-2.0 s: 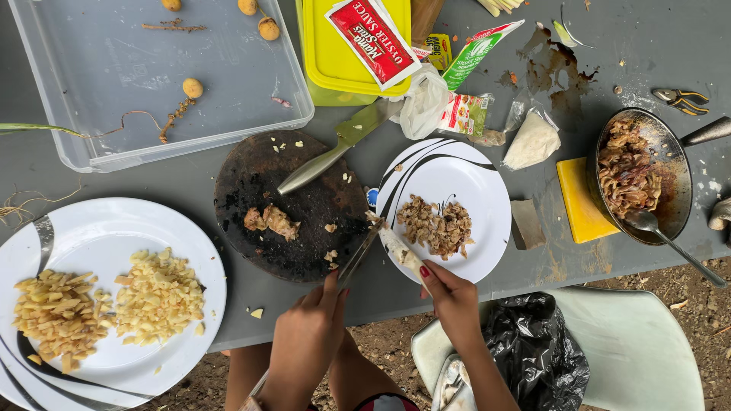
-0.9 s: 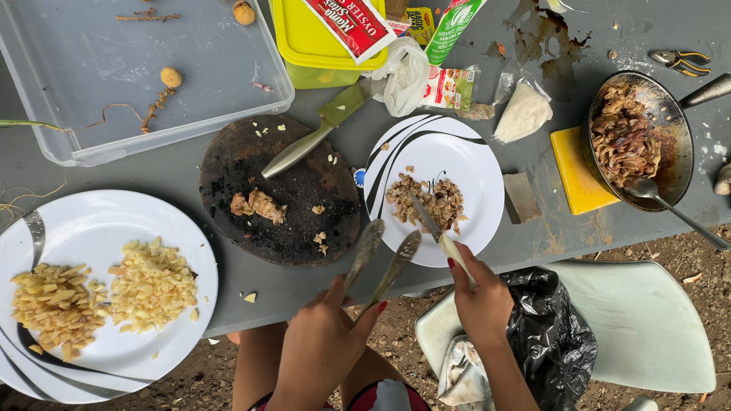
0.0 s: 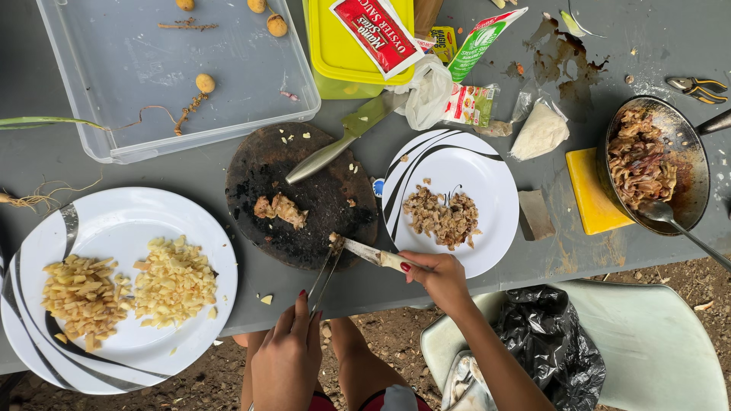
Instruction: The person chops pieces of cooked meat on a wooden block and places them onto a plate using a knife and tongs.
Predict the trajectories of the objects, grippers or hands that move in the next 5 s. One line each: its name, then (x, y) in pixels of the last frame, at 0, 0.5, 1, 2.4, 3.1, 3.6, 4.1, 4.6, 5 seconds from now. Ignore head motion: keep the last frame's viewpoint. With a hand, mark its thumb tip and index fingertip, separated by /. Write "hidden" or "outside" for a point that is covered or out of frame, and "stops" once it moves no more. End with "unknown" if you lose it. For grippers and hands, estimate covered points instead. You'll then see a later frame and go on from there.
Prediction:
metal tongs: (311, 301) (321, 300) (391, 279) (254, 271) (229, 266) (218, 249) (233, 272) stops
small white-handled knife: (382, 258) (388, 262) (462, 258) (351, 246) (315, 264) (302, 264) (299, 266) (298, 266) (302, 274)
large chunk of cooked meat: (281, 210) (281, 210) (281, 210) (281, 210) (264, 222) (247, 223) (253, 223) (253, 216) (253, 217)
small morsel of chopped meat: (335, 239) (352, 235) (435, 214) hidden hidden hidden hidden hidden hidden
left hand: (316, 314)/(299, 295) (323, 313)/(308, 293) (401, 287)/(381, 271) (273, 272)/(241, 253) (239, 283)/(222, 256) (215, 254)/(213, 251) (235, 278)/(224, 277) (240, 272)/(232, 281) (238, 271)/(231, 279)
right hand: (412, 270)/(401, 253) (417, 275)/(410, 260) (480, 284)/(483, 266) (365, 282)/(369, 259) (313, 295)/(330, 267) (295, 295)/(315, 265) (291, 299)/(309, 269) (290, 298)/(311, 272) (294, 305)/(316, 279)

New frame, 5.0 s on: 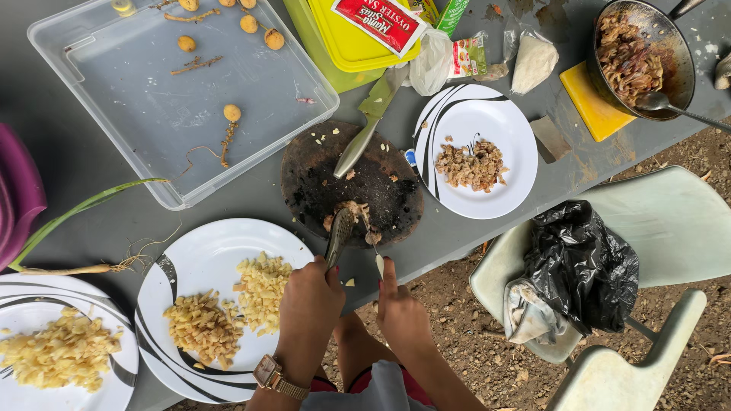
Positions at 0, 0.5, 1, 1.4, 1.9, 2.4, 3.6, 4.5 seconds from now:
metal tongs: (327, 268) (329, 270) (325, 274) (350, 267) (366, 267) (336, 280) (338, 276) (334, 284)
small white-handled knife: (378, 257) (395, 227) (400, 226) (410, 224) (397, 229) (390, 243) (407, 239) (389, 248)
large chunk of cooked meat: (347, 215) (350, 209) (352, 208) (372, 209) (384, 214) (362, 221) (363, 219) (368, 213)
left hand: (332, 269)/(326, 279) (334, 272)/(329, 280) (336, 271)/(331, 280) (359, 264)/(352, 274) (373, 264)/(365, 268) (343, 280)/(338, 290) (344, 275)/(339, 282) (342, 285)/(335, 294)
right hand: (381, 286)/(391, 257) (400, 259)/(409, 229) (408, 246)/(401, 227) (414, 251)/(417, 228) (400, 256)/(405, 230) (400, 271)/(400, 240) (413, 264)/(417, 236) (389, 273)/(400, 243)

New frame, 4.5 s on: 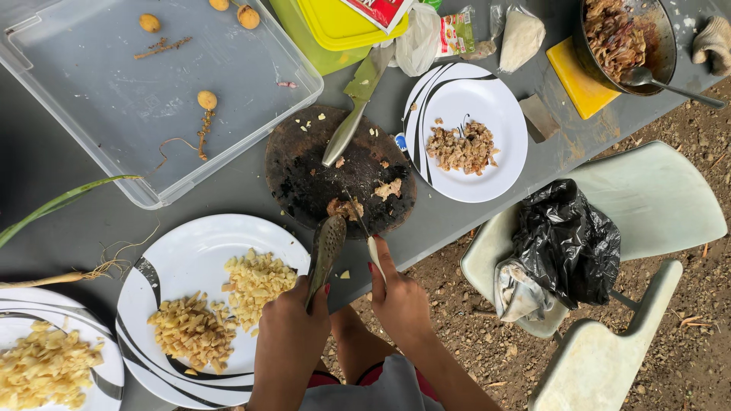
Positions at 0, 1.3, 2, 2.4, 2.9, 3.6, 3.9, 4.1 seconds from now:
metal tongs: (314, 285) (321, 268) (322, 269) (313, 280) (311, 280) (310, 283) stops
small white-handled knife: (371, 242) (376, 238) (365, 243) (352, 226) (355, 238) (346, 227) (354, 227) (365, 247)
large chunk of cooked meat: (345, 209) (346, 210) (334, 221) (336, 216) (331, 215) (328, 214) (332, 209) (338, 218)
left hand: (322, 286)/(316, 295) (325, 268)/(314, 280) (327, 270)/(320, 277) (319, 278)/(318, 283) (315, 281)/(313, 289) stops
right hand: (372, 268)/(382, 237) (379, 268)/(388, 235) (368, 274)/(376, 240) (355, 254)/(364, 222) (358, 267)/(364, 233) (351, 253)/(358, 222) (364, 259)/(370, 227) (372, 275)/(378, 244)

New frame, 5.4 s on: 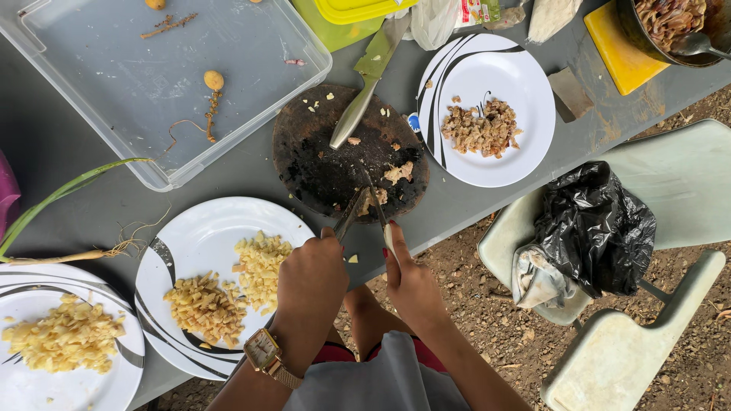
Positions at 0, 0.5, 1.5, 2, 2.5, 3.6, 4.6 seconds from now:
metal tongs: (331, 245) (333, 243) (332, 248) (331, 245) (335, 240) (328, 245) (321, 258)
small white-handled knife: (386, 228) (387, 228) (389, 229) (377, 204) (380, 220) (371, 195) (377, 211)
large chunk of cooked meat: (370, 200) (369, 195) (361, 196) (359, 188) (360, 188) (357, 187) (355, 192)
left hand: (331, 252)/(325, 252) (331, 262)/(325, 248) (335, 252)/(323, 255) (336, 249)/(324, 254) (344, 242)/(331, 244) (336, 246)/(326, 256) (333, 265)/(314, 271)
right hand: (388, 259)/(396, 223) (390, 259)/(399, 227) (391, 264)/(400, 228) (383, 235)/(390, 199) (384, 252)/(391, 219) (379, 225)/(383, 194) (377, 238)/(385, 206)

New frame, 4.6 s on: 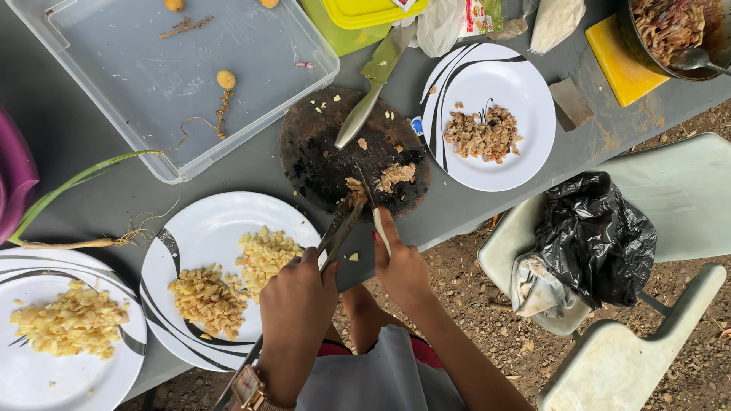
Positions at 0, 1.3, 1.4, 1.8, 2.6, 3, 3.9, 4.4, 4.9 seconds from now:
metal tongs: (320, 257) (333, 237) (336, 236) (336, 237) (338, 241) (333, 241) (325, 256) (320, 272) (320, 272)
small white-handled knife: (376, 212) (375, 213) (376, 215) (366, 199) (380, 221) (384, 211) (366, 226) (367, 219) (357, 216)
left hand: (332, 264)/(313, 270) (340, 244)/(328, 249) (334, 256)/(327, 239) (334, 259)/(331, 250) (334, 259)/(330, 250) (338, 246)/(327, 251) (334, 252)/(326, 261) stops
right hand: (376, 239)/(384, 207) (377, 241)/(385, 206) (381, 247)/(388, 213) (368, 229)/(377, 195) (393, 250)/(391, 216) (393, 237)/(394, 206) (374, 252)/(376, 219) (367, 247)/(375, 211) (362, 243)/(369, 210)

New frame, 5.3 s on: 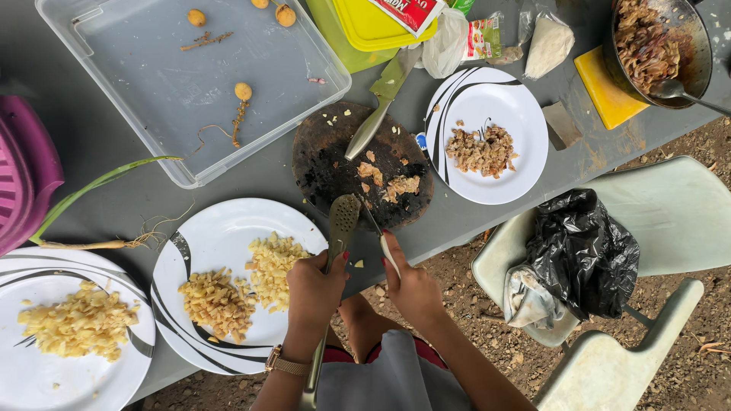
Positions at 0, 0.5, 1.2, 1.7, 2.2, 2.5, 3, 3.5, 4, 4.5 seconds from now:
metal tongs: (330, 277) (326, 274) (313, 289) (303, 288) (319, 256) (308, 265) (317, 267) (333, 251) (338, 239) (335, 235)
small white-handled knife: (382, 239) (393, 219) (384, 219) (387, 234) (389, 233) (388, 231) (386, 218) (381, 210) (386, 212) (385, 227)
large chunk of cooked meat: (362, 202) (362, 202) (362, 202) (362, 202) (367, 198) (370, 198) (369, 192) (361, 179) (358, 188) (366, 195)
left hand: (342, 256)/(345, 265) (345, 249)/(341, 256) (319, 245)/(340, 274) (315, 255)/(326, 270) (338, 245)/(321, 255) (332, 252)/(334, 246) (331, 257)/(333, 252) (345, 241)/(332, 254) (346, 257)/(349, 254) (341, 253)/(340, 242)
right hand: (384, 263)/(387, 231) (401, 246)/(400, 214) (390, 246)/(392, 215) (391, 259)/(393, 227) (392, 259)/(397, 225) (390, 254)/(396, 221) (392, 243)/(396, 214) (385, 242)/(391, 208) (388, 238)/(393, 205) (391, 253)/(394, 220)

